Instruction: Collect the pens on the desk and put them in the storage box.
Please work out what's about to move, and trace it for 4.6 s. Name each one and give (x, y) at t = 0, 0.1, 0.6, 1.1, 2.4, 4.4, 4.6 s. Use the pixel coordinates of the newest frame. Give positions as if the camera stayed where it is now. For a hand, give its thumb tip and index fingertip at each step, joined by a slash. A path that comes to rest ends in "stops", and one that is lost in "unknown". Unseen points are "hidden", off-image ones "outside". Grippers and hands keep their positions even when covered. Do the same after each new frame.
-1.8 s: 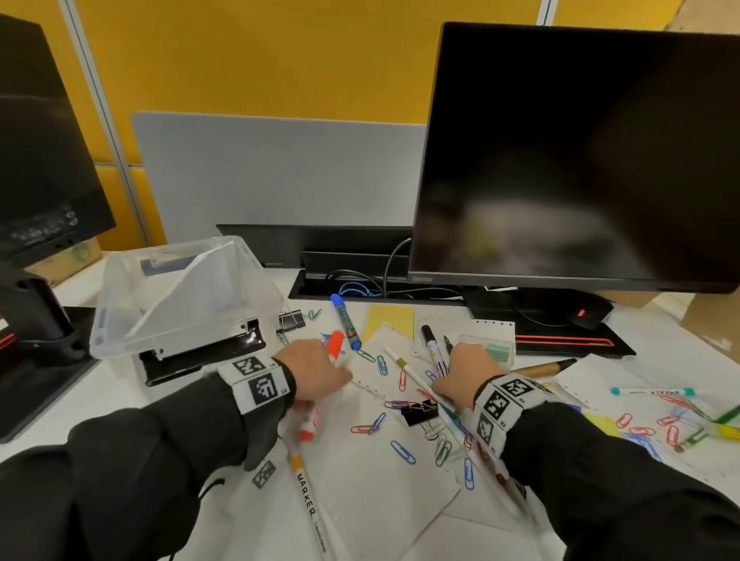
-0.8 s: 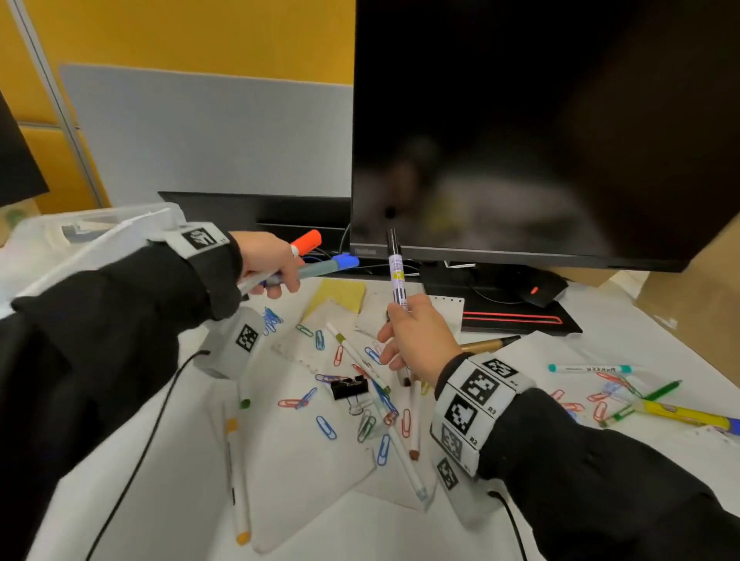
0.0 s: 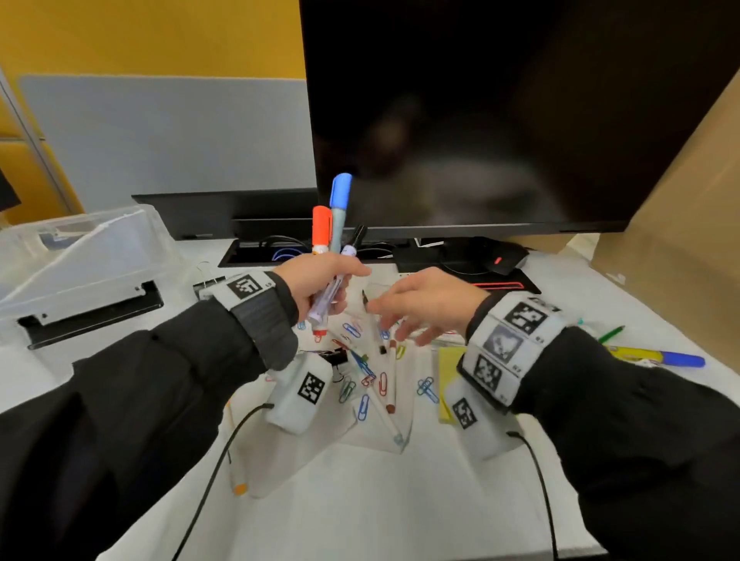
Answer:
red-capped whiteboard marker: (320, 266) (345, 282) (443, 288) (428, 309) (373, 296) hidden hidden
blue-capped whiteboard marker: (338, 231) (363, 241) (473, 274) (455, 298) (387, 254) hidden hidden
black-capped white marker: (336, 278) (365, 290) hidden hidden (381, 329) hidden hidden
yellow marker with blue cap: (656, 356) (656, 356) (656, 356) (592, 313) (415, 244) (242, 373) (242, 373)
gold marker with black cap: (442, 309) (442, 309) (442, 309) (440, 325) (419, 260) hidden hidden
left hand: (368, 274)/(352, 272) (391, 282)/(379, 284) (443, 301)/(432, 307) (419, 330)/(405, 314) (403, 357)/(423, 322) unknown
right hand: (365, 303)/(373, 313) (427, 301)/(432, 313) (557, 334)/(580, 349) (556, 340)/(579, 346) (361, 298)/(372, 287) unknown

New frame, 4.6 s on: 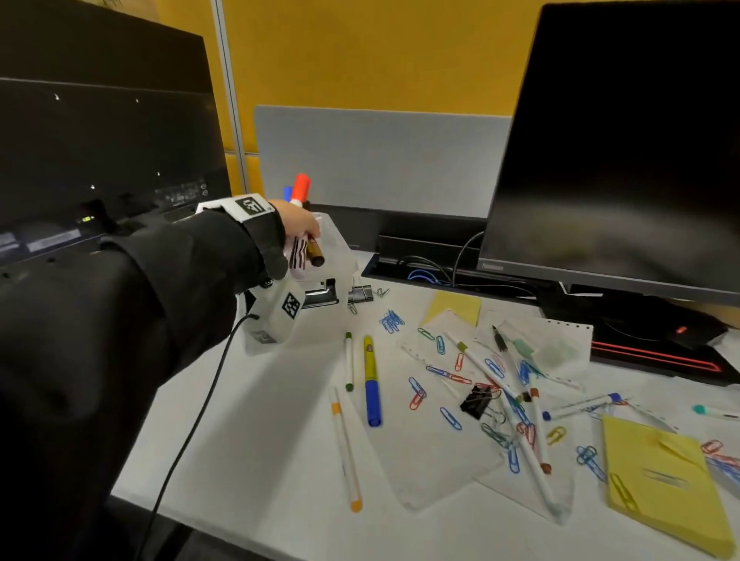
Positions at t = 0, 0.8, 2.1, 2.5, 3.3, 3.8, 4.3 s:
yellow marker with blue cap: (371, 379) hidden (327, 318) stops
thin white marker with orange ends: (346, 451) (346, 451) hidden hidden (448, 344) hidden hidden
thin white marker with green ends: (349, 359) (349, 359) (349, 359) (383, 350) (470, 327) (505, 353) (524, 349)

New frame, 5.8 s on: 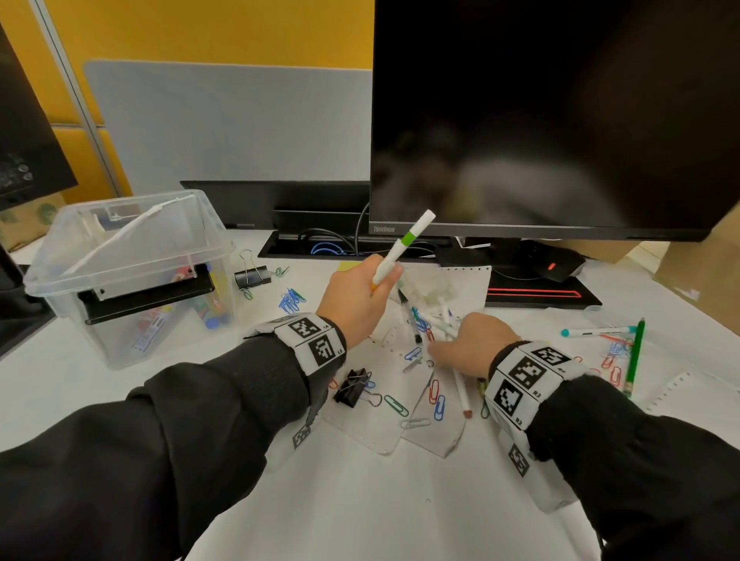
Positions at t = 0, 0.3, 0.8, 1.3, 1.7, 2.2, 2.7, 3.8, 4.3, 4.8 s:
thin white marker with orange ends: hidden (385, 269) (417, 295) (419, 294) hidden hidden hidden hidden hidden hidden
thin white marker with green ends: (402, 245) (400, 239) (428, 273) (428, 277) (431, 290) (436, 301) (434, 299) (443, 310) (447, 329) (436, 294)
thin white marker with olive ends: hidden hidden hidden hidden (414, 303) (412, 311) (407, 310) (416, 316) (421, 331) (415, 308)
thin white marker with pale blue ends: hidden (429, 282) (451, 272) hidden hidden hidden hidden hidden hidden hidden
thin white marker with blue ends: hidden (435, 253) (447, 241) (430, 245) (414, 256) (437, 271) (436, 271) (441, 296) (450, 314) (427, 274)
thin white marker with brown ends: (460, 382) (443, 290) hidden hidden hidden hidden (433, 261) hidden hidden hidden
thin white marker with teal ends: (600, 331) (600, 331) (600, 331) (600, 331) (600, 331) (585, 330) (573, 330) hidden (540, 277) (525, 263)
green pencil: (634, 357) (634, 357) (634, 357) (634, 357) (634, 357) (634, 357) (609, 314) (593, 304) (537, 248) (520, 254)
left hand: (399, 260)/(391, 277) (409, 253)/(406, 281) (438, 318)/(427, 305) (431, 310)/(416, 319) (416, 295)/(391, 315) (417, 301)/(399, 317) (420, 302)/(401, 320) (412, 318)/(410, 327) (420, 327)/(419, 329) (419, 314)/(400, 313)
right hand: (427, 343)/(455, 348) (419, 288)/(418, 297) (428, 270)/(418, 281) (410, 275)/(393, 281) (405, 300)/(419, 276) (570, 339)/(612, 319) (588, 343)/(603, 340) (588, 328)/(594, 323) (526, 269)/(534, 285) (504, 269)/(510, 293)

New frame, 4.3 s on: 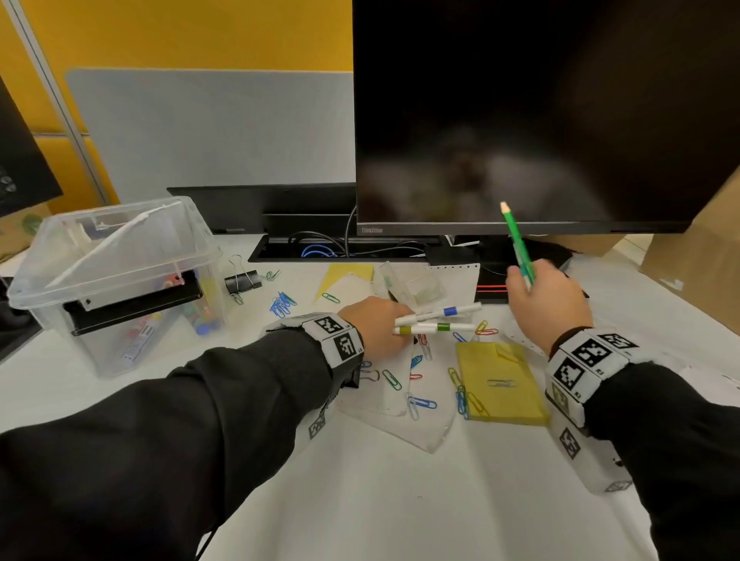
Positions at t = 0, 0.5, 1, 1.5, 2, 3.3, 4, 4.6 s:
thin white marker with green ends: (437, 327) (425, 293) (437, 307) (431, 295) (442, 301) (407, 277) (438, 253) (429, 260)
thin white marker with olive ends: (413, 330) (406, 308) (414, 316) (411, 307) (422, 310) hidden hidden hidden
thin white marker with blue ends: (442, 312) (418, 273) (435, 299) (431, 288) (444, 293) hidden hidden (453, 235)
thin white marker with brown ends: hidden hidden hidden hidden hidden (417, 295) (443, 276) hidden
thin white marker with teal ends: (525, 273) (510, 260) (499, 273) hidden hidden (444, 316) (457, 291) hidden
green pencil: (518, 245) (501, 251) (492, 265) (491, 269) (485, 277) (431, 260) (506, 239) (484, 248)
clear pen with black grip: (412, 337) (412, 337) (412, 337) (412, 337) (423, 343) hidden (464, 227) (475, 233)
left hand: (410, 327)/(409, 329) (409, 313)/(391, 314) (426, 323)/(393, 322) (400, 324)/(392, 306) (432, 322)/(399, 312) (436, 373)/(447, 346) (434, 384)/(416, 361) (431, 380)/(427, 378)
right hand: (512, 265)/(521, 281) (490, 267)/(497, 289) (485, 280)/(492, 298) (483, 287)/(494, 310) (475, 295)/(485, 316) (386, 307)/(405, 317) (411, 271)/(428, 278) (394, 265)/(420, 253)

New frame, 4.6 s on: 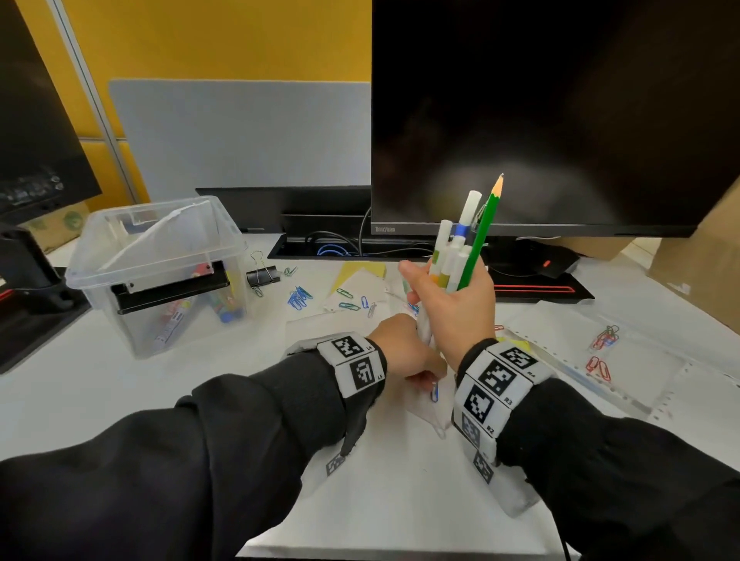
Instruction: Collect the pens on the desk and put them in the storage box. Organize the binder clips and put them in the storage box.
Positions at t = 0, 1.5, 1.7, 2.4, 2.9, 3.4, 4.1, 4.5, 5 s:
black binder clip: (363, 356) (363, 356) (363, 356) (363, 356) (363, 356) (369, 348) (381, 332) (389, 323) (378, 318)

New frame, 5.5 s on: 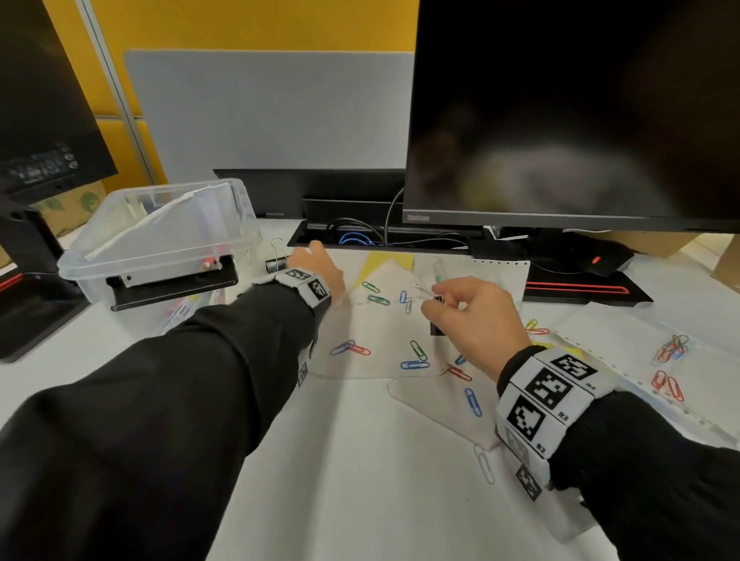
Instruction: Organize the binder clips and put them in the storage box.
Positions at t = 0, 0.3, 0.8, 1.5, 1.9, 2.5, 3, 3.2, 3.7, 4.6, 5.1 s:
black binder clip: (437, 318) (441, 313) (448, 305) (438, 308) (433, 310) (416, 311) (412, 330) (413, 318) (407, 295) (426, 349) (436, 378)
black binder clip: (277, 265) (298, 273) (336, 287) (398, 311) (420, 330) (402, 327) (413, 308) hidden hidden (413, 318) (395, 351)
left hand: (340, 272)/(315, 253) (316, 266)/(290, 255) (307, 253)/(298, 250) (392, 278)/(408, 269) (421, 316)/(422, 308) (420, 348)/(407, 316) (408, 272)/(404, 319) (399, 294)/(397, 338) (382, 294)/(388, 315) (407, 274)/(404, 294) (407, 317)/(399, 316)
right hand: (430, 297)/(452, 324) (438, 290)/(472, 309) (427, 296)/(439, 293) (380, 319)/(383, 315) (436, 321)/(424, 308) (433, 310)/(421, 327) (418, 279)/(415, 308) (411, 287)/(412, 305) (389, 295)/(393, 300) (403, 330)/(409, 297) (413, 338)/(407, 311)

